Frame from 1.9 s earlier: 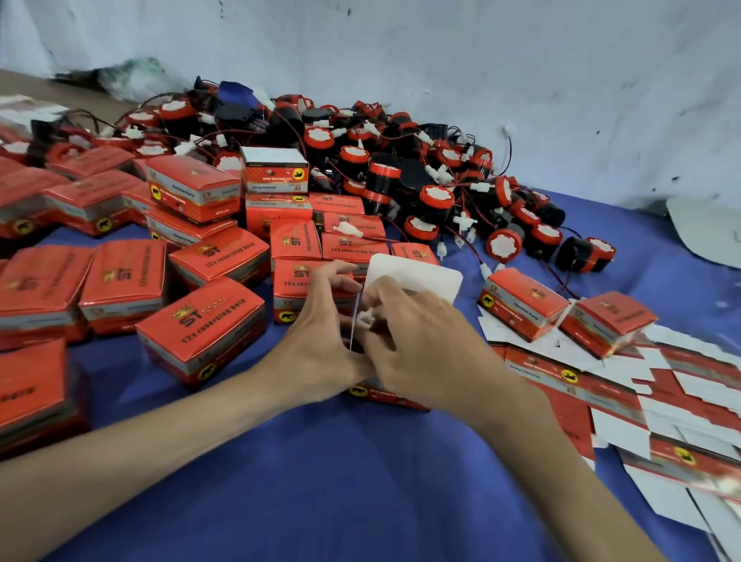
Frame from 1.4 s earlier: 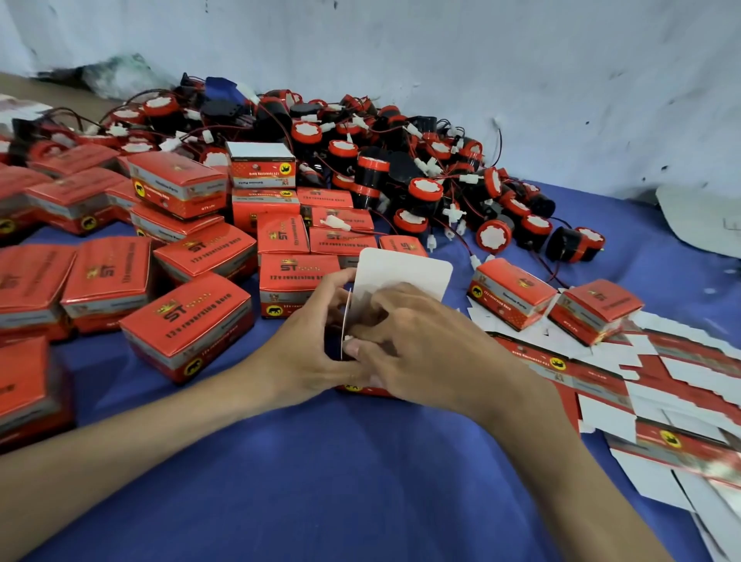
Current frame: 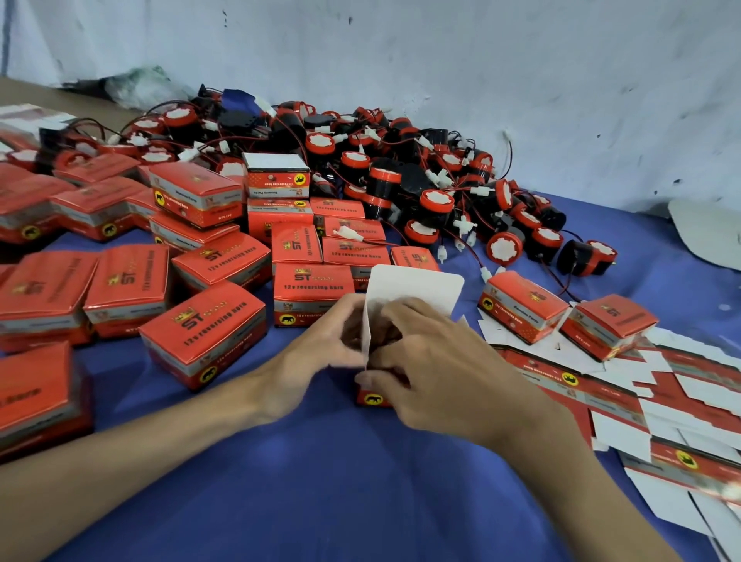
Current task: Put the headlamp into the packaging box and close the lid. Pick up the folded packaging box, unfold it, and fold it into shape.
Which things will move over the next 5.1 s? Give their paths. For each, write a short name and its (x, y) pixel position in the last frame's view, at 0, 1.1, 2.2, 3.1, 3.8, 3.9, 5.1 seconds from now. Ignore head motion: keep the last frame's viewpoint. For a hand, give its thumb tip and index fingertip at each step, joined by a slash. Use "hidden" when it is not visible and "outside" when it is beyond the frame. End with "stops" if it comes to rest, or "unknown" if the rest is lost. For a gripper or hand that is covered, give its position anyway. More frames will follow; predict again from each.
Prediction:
red packaging box: (388, 362) (390, 371) (389, 370) (368, 329) (367, 333) (370, 336) (358, 319)
red packaging box: (573, 396) (573, 396) (573, 396) (523, 373) (447, 315) (448, 317) (381, 404)
left hand: (381, 388)/(397, 339) (400, 389)/(411, 323) (388, 387)/(404, 342) (377, 351)/(382, 312) (391, 350)/(394, 283) (388, 352)/(391, 294) unknown
right hand: (351, 364)/(357, 373) (415, 373)/(408, 332) (404, 382)/(419, 350) (563, 392)/(536, 350) (501, 324)/(495, 299) (466, 340)/(458, 324) (424, 372)/(410, 297)

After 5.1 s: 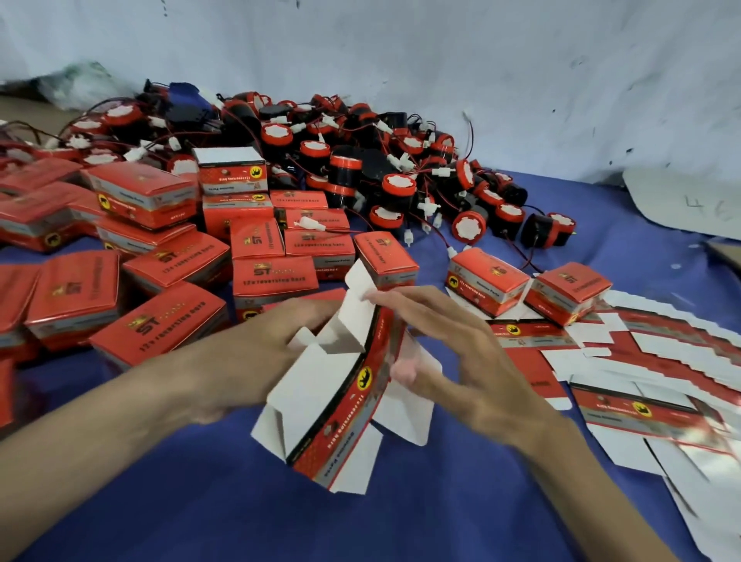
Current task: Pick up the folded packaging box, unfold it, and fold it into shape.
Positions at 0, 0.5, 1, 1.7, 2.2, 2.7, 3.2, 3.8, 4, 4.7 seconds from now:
red packaging box: (347, 388) (386, 387) (349, 405) (357, 392) (353, 384) (348, 379) (353, 372) (375, 362) (338, 275) (387, 302)
right hand: (383, 353)/(367, 280) (408, 307)/(412, 314) (376, 310)/(390, 337) (422, 305)/(417, 343) (387, 310)/(353, 303) (374, 326)/(391, 367) (393, 314)/(385, 333) (431, 292)/(426, 320) (407, 292)/(389, 329) (382, 370)/(388, 346)

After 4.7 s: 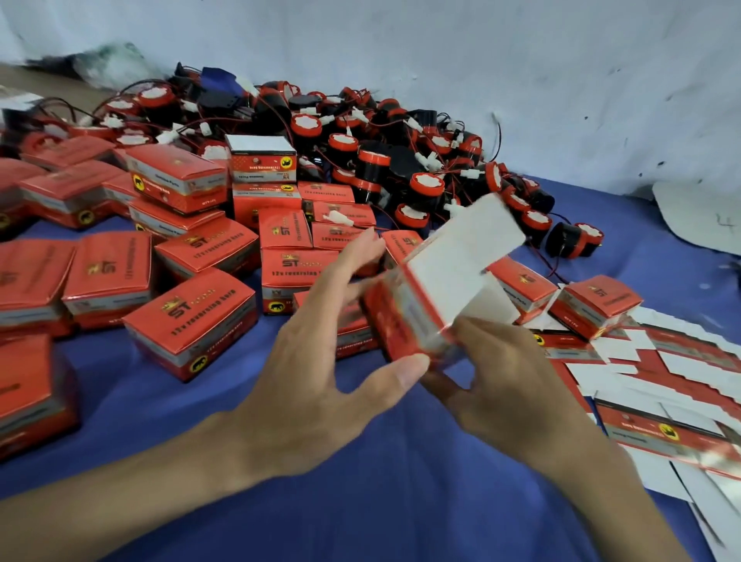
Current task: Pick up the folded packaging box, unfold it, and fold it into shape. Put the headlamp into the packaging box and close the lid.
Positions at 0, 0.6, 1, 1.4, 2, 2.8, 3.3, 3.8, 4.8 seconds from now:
red packaging box: (423, 304) (395, 323) (387, 316) (393, 336) (387, 341) (380, 348) (383, 359) (405, 360) (403, 362)
red and black headlamp: (425, 190) (419, 184) (415, 204) (411, 216) (467, 225) (374, 310) (367, 345) (392, 350) (398, 350)
left hand: (427, 360)/(383, 229) (401, 357)/(387, 226) (389, 349)/(354, 232) (378, 331)/(365, 310) (380, 322)/(370, 282) (350, 313)/(366, 276) (380, 336)/(377, 299) (411, 352)/(404, 302) (419, 353)/(398, 295)
right hand: (411, 372)/(419, 348) (397, 199)/(416, 163) (432, 192)/(434, 168) (392, 229)/(409, 206) (430, 274)/(458, 179) (377, 275)/(400, 283) (381, 322)/(395, 349) (476, 345)/(459, 330) (427, 295)/(443, 304)

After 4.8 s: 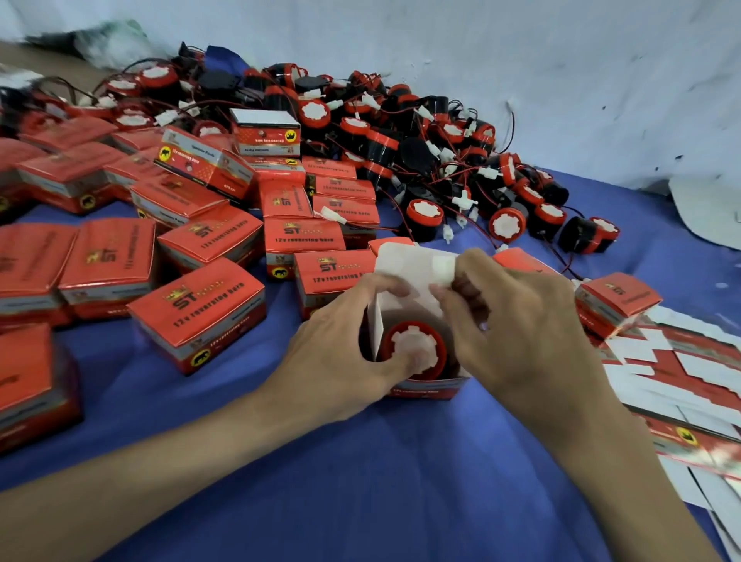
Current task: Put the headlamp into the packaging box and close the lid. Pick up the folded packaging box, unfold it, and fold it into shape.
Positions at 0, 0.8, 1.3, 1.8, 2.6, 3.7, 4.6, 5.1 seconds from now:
red packaging box: (417, 359) (407, 358) (409, 358) (418, 354) (405, 359) (391, 343) (380, 311) (380, 311)
red packaging box: (570, 358) (570, 358) (570, 358) (570, 358) (570, 358) (552, 352) (453, 341) (433, 357)
left hand: (435, 351)/(412, 290) (424, 367)/(419, 287) unknown
right hand: (443, 290)/(462, 301) (380, 328)/(359, 340) (381, 328)/(365, 337) (490, 289)/(472, 291) (433, 340)/(425, 312) (492, 349)/(534, 351) (521, 297)/(492, 276) (498, 304)/(482, 288)

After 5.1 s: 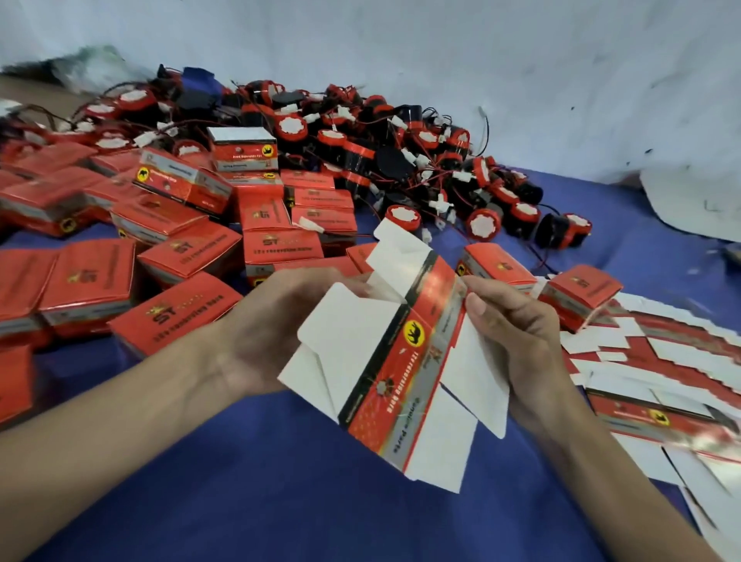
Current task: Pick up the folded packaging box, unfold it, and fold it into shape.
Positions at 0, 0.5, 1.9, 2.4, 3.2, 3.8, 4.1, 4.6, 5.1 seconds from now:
red packaging box: (405, 353) (389, 360) (421, 373) (418, 388) (420, 390) (400, 374) (410, 362) (416, 367) (413, 396)
right hand: (464, 299)/(447, 285) (443, 312)/(433, 248) (510, 300)/(488, 316) (508, 297)/(415, 267) (427, 312)/(422, 327) (420, 322)/(414, 289) (447, 316)/(434, 319) (457, 326)/(465, 312) (488, 315)/(422, 344)

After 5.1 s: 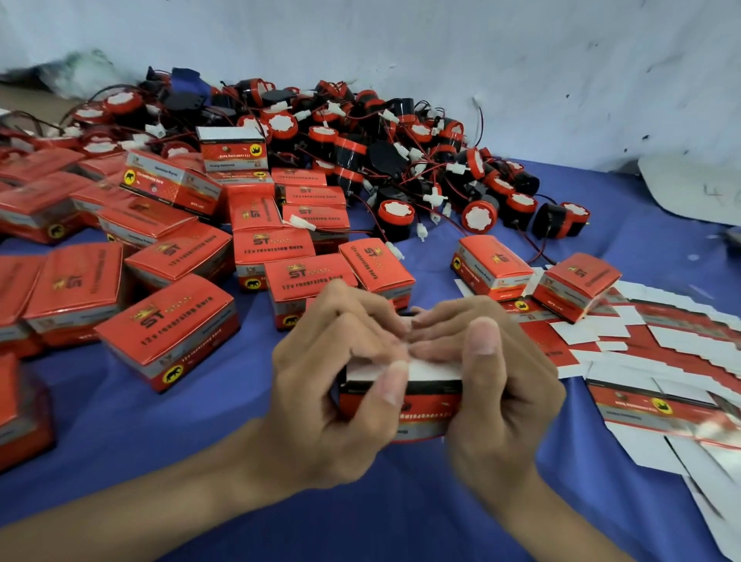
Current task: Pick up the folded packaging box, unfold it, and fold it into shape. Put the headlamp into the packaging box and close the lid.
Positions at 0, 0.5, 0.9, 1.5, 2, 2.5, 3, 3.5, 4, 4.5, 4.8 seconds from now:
red packaging box: (403, 394) (396, 290) (421, 301) (420, 290) (421, 287) (451, 381) (431, 360) (410, 377) (421, 398) (430, 390) (430, 387)
red and black headlamp: (395, 217) (395, 217) (395, 217) (395, 217) (395, 217) (395, 217) (390, 211) (565, 112) (408, 319) (407, 372) (405, 371)
left hand: (398, 337)/(391, 350) (396, 303)/(373, 294) (436, 335)/(424, 297) (442, 330)/(391, 284) (426, 329)/(423, 242) (451, 386)/(462, 283) (399, 375)/(397, 335) (359, 320)/(379, 325) (388, 340)/(405, 307) (411, 357)/(406, 317) (418, 360)/(419, 314)
right hand: (478, 308)/(413, 340) (505, 281)/(472, 308) (448, 308)/(399, 267) (466, 326)/(408, 279) (429, 313)/(413, 286) (458, 357)/(447, 375) (374, 227)/(382, 207) (552, 133)/(581, 69) (390, 365)/(403, 266) (449, 417)/(420, 348) (421, 408)/(395, 324)

